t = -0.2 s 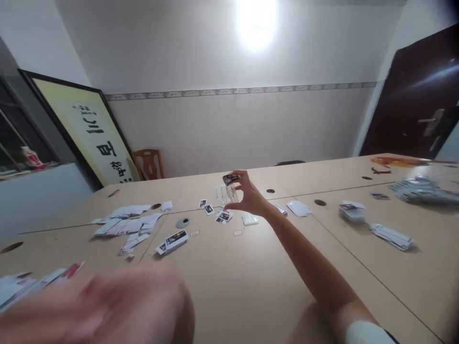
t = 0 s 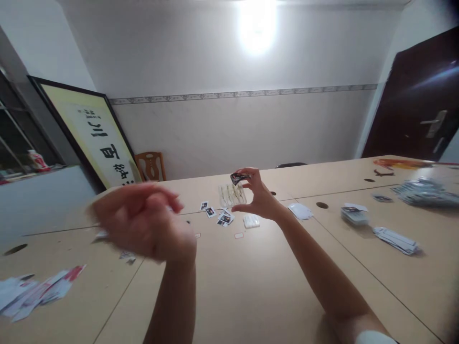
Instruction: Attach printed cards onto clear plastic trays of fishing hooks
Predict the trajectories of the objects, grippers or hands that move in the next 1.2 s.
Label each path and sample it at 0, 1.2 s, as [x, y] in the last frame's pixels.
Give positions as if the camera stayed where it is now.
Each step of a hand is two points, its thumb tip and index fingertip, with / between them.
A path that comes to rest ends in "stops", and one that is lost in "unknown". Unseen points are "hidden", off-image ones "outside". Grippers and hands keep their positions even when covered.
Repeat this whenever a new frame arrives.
black printed card: [239, 177] [262, 176]
left hand: [176, 176]/[171, 176] [239, 188]/[231, 181]
right hand: [231, 211]/[239, 175] [257, 174]/[261, 173]

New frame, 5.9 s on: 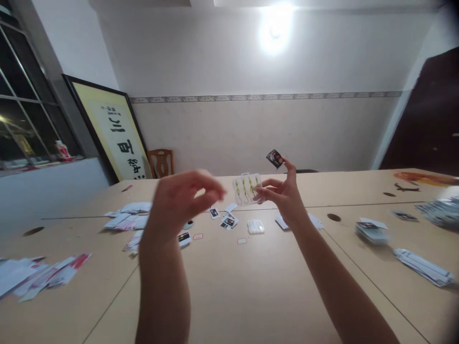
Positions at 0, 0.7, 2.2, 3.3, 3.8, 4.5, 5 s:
clear plastic tray of fishing hooks: [247, 189] [244, 188] [258, 194] [246, 190] [246, 189] [247, 193] [249, 194]
black printed card: [275, 159] [272, 169] [274, 169] [273, 166] [272, 166] [264, 174] [266, 176]
left hand: [217, 190]/[217, 191] [243, 185]/[236, 178] [264, 203]/[262, 194] [244, 191]/[249, 189] [246, 188]/[253, 185] [223, 180]/[226, 178] [220, 179]/[224, 178]
right hand: [257, 189]/[280, 158] [264, 172]/[273, 166] [271, 170]/[277, 173] [247, 181]/[280, 167] [249, 180]/[277, 167] [262, 183]/[268, 178] [261, 185]/[269, 181]

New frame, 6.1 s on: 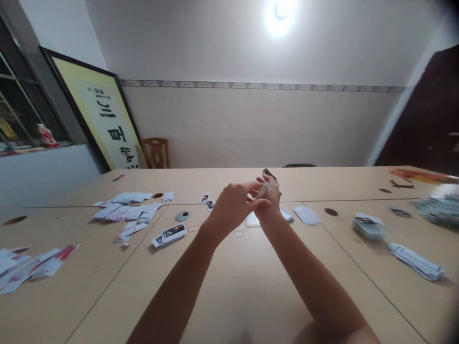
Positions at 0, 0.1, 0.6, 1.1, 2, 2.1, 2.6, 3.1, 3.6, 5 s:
clear plastic tray of fishing hooks: [262, 192] [259, 190] [256, 189] [258, 193] [250, 183] [251, 182] [254, 184] stops
black printed card: [269, 174] [269, 174] [269, 175] [268, 173] [267, 169] [263, 172] [258, 175] stops
left hand: [268, 200]/[266, 190] [262, 197]/[265, 192] [240, 194]/[252, 190] [258, 196]/[258, 189] [255, 181]/[248, 174] [256, 181]/[246, 170] [252, 182]/[248, 172] [247, 171]/[246, 173] stops

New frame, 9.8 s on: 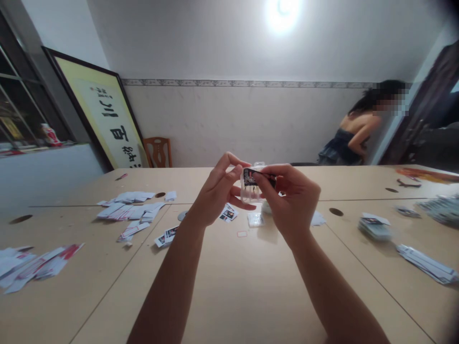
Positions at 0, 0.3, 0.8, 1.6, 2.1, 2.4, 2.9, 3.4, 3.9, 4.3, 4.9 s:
left hand: [246, 166]/[246, 171] [248, 167]/[246, 172] [250, 169]/[247, 172] [253, 170]/[250, 172] [255, 172]/[251, 172] [250, 168]/[248, 170] stops
right hand: [257, 176]/[259, 178] [258, 176]/[259, 178] [257, 176]/[259, 178] [257, 174]/[261, 176] [257, 172]/[263, 176] [258, 172]/[269, 176] [270, 168]/[275, 178] stops

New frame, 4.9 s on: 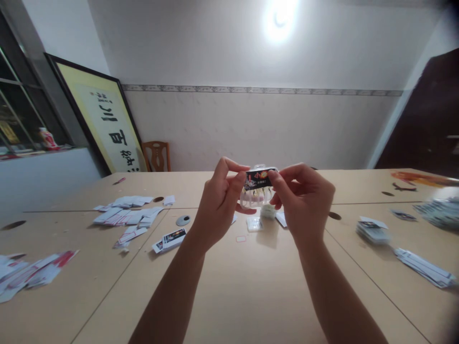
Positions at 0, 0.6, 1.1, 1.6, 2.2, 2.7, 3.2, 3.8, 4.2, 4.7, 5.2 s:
left hand: [249, 173]/[246, 175] [247, 172]/[245, 174] [246, 171]/[244, 174] [248, 170]/[245, 174] [248, 170]/[244, 174] [246, 169]/[242, 173] [245, 169]/[240, 173] [240, 167]/[240, 171] [251, 180]/[243, 170] [255, 186]/[247, 175] [243, 171]/[241, 177]
right hand: [269, 172]/[276, 184] [270, 171]/[279, 170] [272, 169]/[274, 171] [273, 168]/[275, 173] [271, 167]/[273, 174] [275, 165]/[272, 171] [267, 171]/[270, 172] [271, 173]/[267, 165] [270, 176]/[270, 164] [273, 170]/[275, 172] [271, 172]/[274, 175]

